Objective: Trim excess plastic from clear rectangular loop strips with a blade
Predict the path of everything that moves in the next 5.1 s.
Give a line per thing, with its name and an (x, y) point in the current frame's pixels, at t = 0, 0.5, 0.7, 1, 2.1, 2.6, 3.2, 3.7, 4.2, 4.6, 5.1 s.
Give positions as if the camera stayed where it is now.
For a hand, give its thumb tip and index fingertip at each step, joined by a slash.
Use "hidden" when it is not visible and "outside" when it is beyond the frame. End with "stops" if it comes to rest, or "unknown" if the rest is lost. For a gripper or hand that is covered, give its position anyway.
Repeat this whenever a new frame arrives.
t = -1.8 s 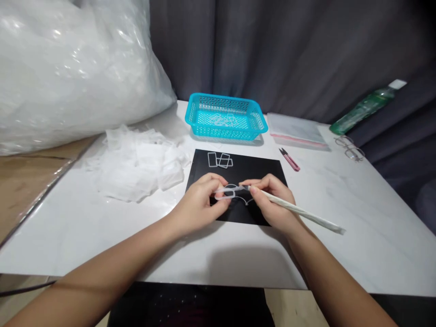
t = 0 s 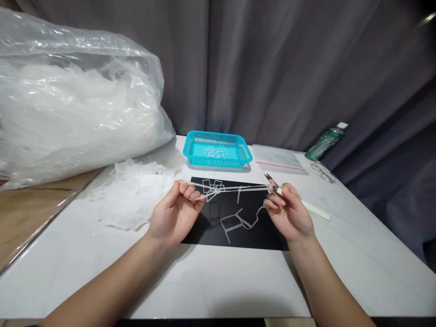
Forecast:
white-handled craft knife: (301, 203) (389, 205) hidden hidden (250, 246) (248, 247) stops
thin clear plastic trim strip: (245, 211) (285, 202) hidden hidden hidden hidden hidden hidden hidden hidden hidden
clear rectangular plastic loop: (210, 193) (186, 198) (199, 199) (211, 208) (208, 198) (212, 202) (207, 205) (198, 210) (200, 210) (205, 218) (205, 218)
left hand: (183, 180)/(182, 193) (185, 181)/(186, 193) (195, 188)/(199, 195) (192, 184)/(215, 199) (191, 184)/(208, 180) (182, 180)/(212, 183) (210, 198)/(211, 186) (210, 203)/(213, 189) (212, 203)/(220, 197) (216, 213)/(231, 207) (217, 213)/(231, 209)
right hand: (280, 187)/(287, 196) (335, 177)/(348, 183) unknown

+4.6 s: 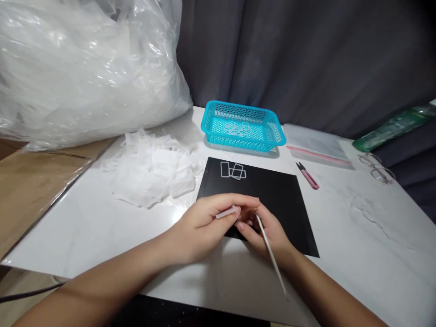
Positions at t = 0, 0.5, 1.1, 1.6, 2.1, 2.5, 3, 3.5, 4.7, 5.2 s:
white-handled craft knife: (270, 252) (270, 250) (265, 241) (275, 234) (274, 236) (272, 232) (271, 240) (275, 238) (320, 226) (309, 230)
bunch of clear rectangular loops: (233, 170) (233, 170) (233, 170) (242, 166) hidden hidden hidden hidden hidden hidden
clear plastic strip of rectangular loops: hidden hidden hidden hidden hidden hidden hidden (140, 183) (263, 210) (263, 212)
left hand: (242, 208)/(262, 204) (243, 209)/(263, 206) (228, 181)/(227, 167) (244, 169)/(241, 161) unknown
right hand: (238, 224)/(236, 212) (238, 224)/(235, 211) (240, 217)/(240, 212) (256, 201)/(256, 202) (250, 204)/(248, 208) (248, 202)/(246, 207) (245, 209)/(241, 213) (249, 207)/(245, 209) (279, 199)/(299, 203) (274, 201)/(293, 206)

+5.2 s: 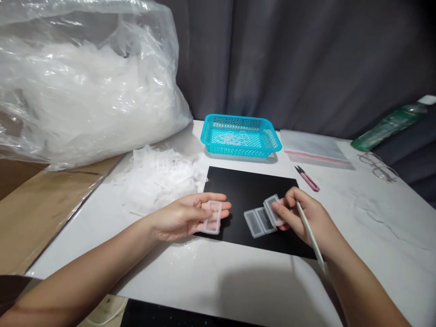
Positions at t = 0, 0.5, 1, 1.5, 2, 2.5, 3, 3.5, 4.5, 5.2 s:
white-handled craft knife: (309, 233) (306, 231) (330, 251) (277, 252) (268, 238) (287, 242) (287, 261) (283, 267) (291, 263) (284, 271)
clear plastic strip of rectangular loops: (264, 216) (263, 218) (251, 227) (218, 225) (224, 217) (227, 214) (226, 214) (226, 215) (228, 216) (231, 216)
left hand: (213, 214)/(223, 199) (206, 195)/(209, 194) (240, 232)/(240, 211) (222, 215)/(212, 223) (219, 206)/(216, 207) (226, 244)/(237, 226) (225, 242)/(239, 227) (224, 243)/(238, 226) (207, 208)/(217, 209) (207, 221)/(209, 212)
right hand: (274, 205)/(293, 209) (272, 203)/(290, 208) (272, 220)/(292, 219) (242, 235)/(265, 228) (250, 219)/(264, 220) (252, 220)/(249, 214) (250, 234)/(251, 239) (250, 236)/(251, 242) (259, 227)/(260, 235) (254, 236)/(252, 245)

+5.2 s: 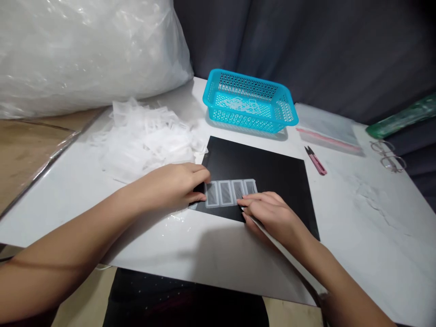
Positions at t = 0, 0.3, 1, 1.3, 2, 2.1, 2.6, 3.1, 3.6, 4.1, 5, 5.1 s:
white-handled craft knife: (281, 250) (277, 255) (255, 257) (279, 236) (292, 212) (295, 212) (310, 184) (269, 194) (266, 196) (265, 201) (290, 206) (334, 179)
clear plastic strip of rectangular loops: (230, 193) (231, 194) (230, 195) (232, 195) (246, 197) (246, 196) (248, 196) (245, 193) (251, 192) (251, 193) (250, 194) (254, 197)
left hand: (203, 195)/(206, 187) (204, 198)/(206, 190) (203, 201)/(201, 204) (205, 201)/(212, 201) (224, 222)/(231, 206) (220, 213)/(225, 202) (214, 225)/(229, 210) (216, 228)/(227, 214) (217, 224)/(231, 212) (218, 222)/(227, 212) (214, 218)/(228, 212) (214, 218)/(228, 211)
right hand: (252, 214)/(249, 223) (243, 218)/(241, 225) (221, 226)/(220, 230) (250, 200)/(240, 195) (261, 187)/(257, 189) (264, 190)/(259, 194) (263, 178)/(256, 179) (238, 199)/(236, 206) (237, 202)/(234, 209) (236, 203)/(234, 211) (260, 181)/(254, 184) (308, 156)/(304, 160)

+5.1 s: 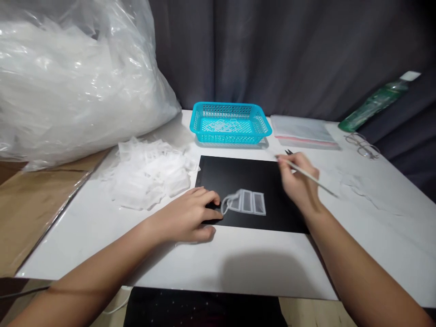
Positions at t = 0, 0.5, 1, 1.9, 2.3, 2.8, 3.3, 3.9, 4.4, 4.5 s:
white-handled craft knife: (307, 175) (272, 189) (265, 195) (266, 195) (265, 197) (274, 219) (340, 165) (267, 190) (266, 194) (266, 194)
clear plastic strip of rectangular loops: (244, 203) (238, 202) (236, 200) (237, 201) (237, 201) (238, 200) (240, 199) (233, 199) stops
left hand: (212, 228)/(224, 220) (225, 229)/(231, 212) (225, 220)/(229, 212) (226, 230)/(232, 215) (227, 232)/(232, 215) (227, 232)/(233, 214) (222, 231)/(227, 215) (229, 234)/(237, 209) unknown
right hand: (282, 160)/(280, 163) (242, 200)/(246, 203) (238, 208)/(243, 213) (239, 206)/(244, 211) (238, 207)/(242, 214) (240, 213)/(243, 221) (303, 159)/(304, 165) (242, 204)/(244, 208) stops

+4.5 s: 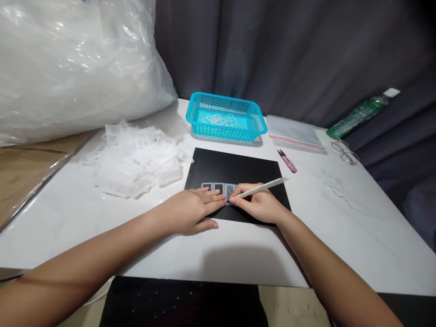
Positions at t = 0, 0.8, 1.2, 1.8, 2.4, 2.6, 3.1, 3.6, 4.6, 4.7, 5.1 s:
white-handled craft knife: (257, 190) (264, 202) (264, 200) (284, 192) (270, 191) (258, 197) (255, 196) (252, 206) (258, 190) (259, 191) (301, 170)
clear plastic strip of rectangular loops: (225, 193) (224, 192) (224, 192) (224, 189) (215, 190) (215, 189) (213, 192) (212, 191) (214, 191) (215, 192) (222, 195)
left hand: (217, 226)/(228, 203) (217, 225)/(227, 202) (217, 226)/(227, 202) (217, 224)/(226, 203) (213, 216)/(216, 205) (214, 214)/(217, 205) (206, 205)/(214, 205) (207, 205)/(215, 206) (214, 200)/(215, 200) (214, 200)/(216, 200) (213, 207)/(211, 210)
right hand: (231, 199)/(233, 203) (233, 205)/(238, 212) (233, 204)/(238, 210) (252, 179)/(252, 183) (235, 195)/(235, 197) (228, 198)/(226, 200) (224, 200)/(221, 202) (221, 206)/(217, 207) (225, 190)/(227, 196) (226, 189)/(227, 197) (281, 157)/(276, 159)

